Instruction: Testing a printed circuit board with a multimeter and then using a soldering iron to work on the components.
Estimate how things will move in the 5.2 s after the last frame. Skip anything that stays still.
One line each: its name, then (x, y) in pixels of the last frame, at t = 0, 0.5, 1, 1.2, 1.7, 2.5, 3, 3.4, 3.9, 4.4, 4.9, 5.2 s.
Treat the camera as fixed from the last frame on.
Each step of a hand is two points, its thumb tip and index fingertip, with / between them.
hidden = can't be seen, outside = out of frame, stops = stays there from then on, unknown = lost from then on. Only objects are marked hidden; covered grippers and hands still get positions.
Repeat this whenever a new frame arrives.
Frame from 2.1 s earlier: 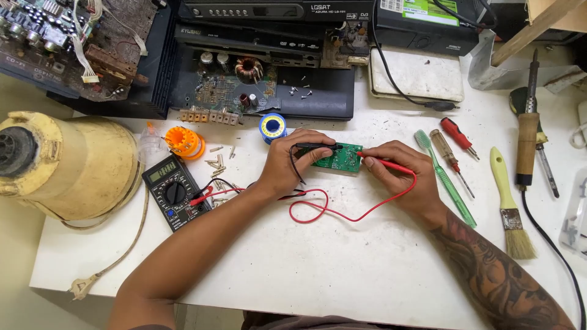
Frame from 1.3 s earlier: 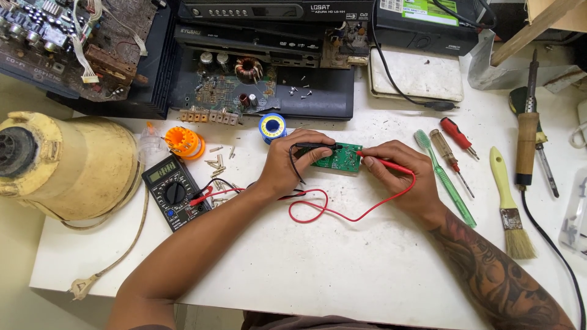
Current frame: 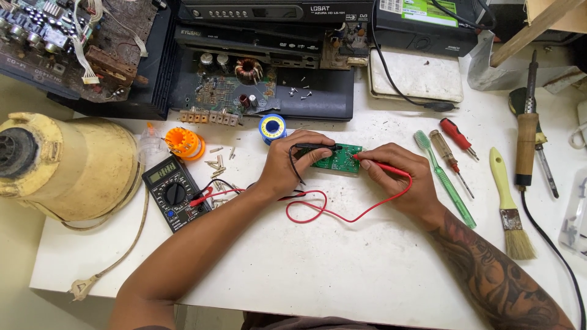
red multimeter probe: (381, 166) (380, 166) (379, 166) (384, 165) (385, 165) (389, 164) (386, 163) (386, 163) (395, 162) stops
right hand: (364, 163)/(359, 154) (363, 162)/(358, 153) (364, 163)/(358, 154) (366, 161)/(361, 153) (367, 160)/(362, 154) (371, 156)/(367, 152) (368, 157)/(364, 152) (368, 158)/(364, 153) (377, 155)/(374, 154) stops

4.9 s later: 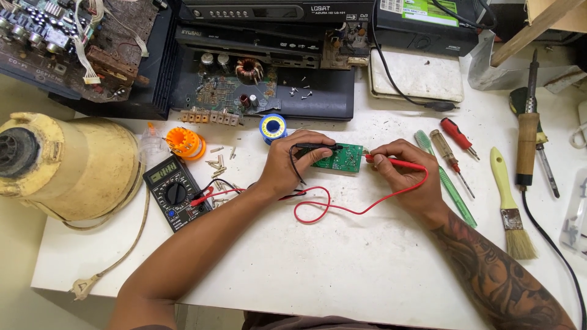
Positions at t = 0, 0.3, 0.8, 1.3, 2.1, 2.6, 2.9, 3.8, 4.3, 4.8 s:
right hand: (376, 156)/(373, 155) (377, 155)/(374, 154) (376, 155)/(373, 154) (377, 155)/(374, 153) (376, 156)/(372, 153) (367, 161)/(362, 154) stops

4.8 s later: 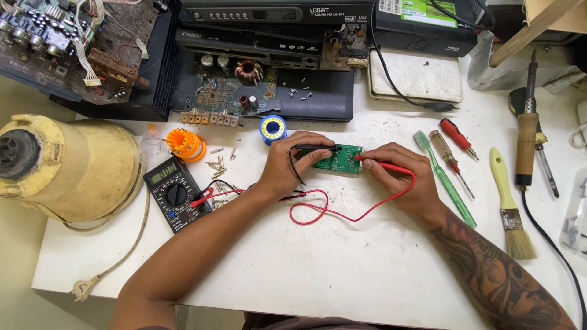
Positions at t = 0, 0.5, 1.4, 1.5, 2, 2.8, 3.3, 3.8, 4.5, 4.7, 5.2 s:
red multimeter probe: (383, 165) (384, 166) (395, 162) (395, 163) (393, 162) (390, 162) (387, 164) stops
right hand: (366, 162)/(362, 155) (366, 162)/(362, 155) (379, 156)/(376, 155) (378, 156)/(375, 155) (375, 157)/(372, 153) (373, 158)/(369, 153) (371, 160)/(366, 154) (368, 161)/(364, 153) stops

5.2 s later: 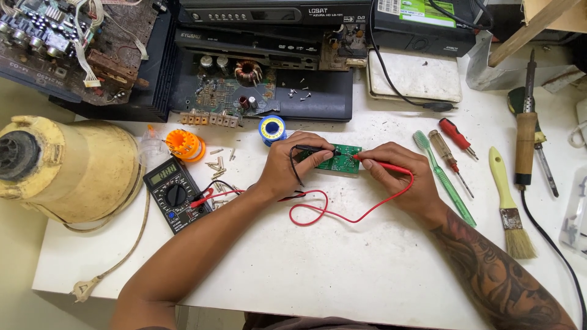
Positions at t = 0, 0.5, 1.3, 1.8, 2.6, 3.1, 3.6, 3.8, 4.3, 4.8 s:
red multimeter probe: (382, 165) (396, 161) (394, 160) (394, 160) (390, 169) stops
left hand: (329, 151)/(333, 146) (329, 151)/(333, 146) (328, 151)/(332, 145) (328, 151)/(332, 146) (332, 157)/(336, 151) (335, 164)/(338, 157) stops
right hand: (366, 161)/(360, 153) (377, 154)/(374, 153) (378, 153)/(373, 153) (378, 153)/(373, 152) (372, 163)/(369, 159) (375, 163)/(371, 160) stops

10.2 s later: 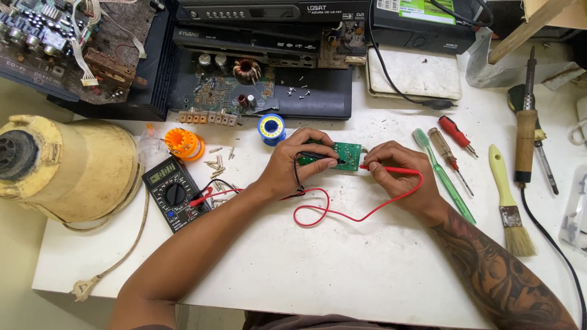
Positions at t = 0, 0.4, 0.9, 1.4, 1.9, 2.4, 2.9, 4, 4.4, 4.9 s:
red multimeter probe: (390, 170) (391, 169) (391, 168) (387, 170) (385, 170) (384, 171) (384, 171) (380, 175) (388, 174) (403, 171)
right hand: (372, 164)/(369, 164) (373, 163)/(370, 163) (374, 162)/(370, 162) (369, 164)/(365, 164) (368, 164)/(364, 162) (366, 166)/(362, 162) (366, 167)/(361, 164) (364, 169)/(359, 165) (370, 166)/(366, 164) (384, 173)/(376, 166)

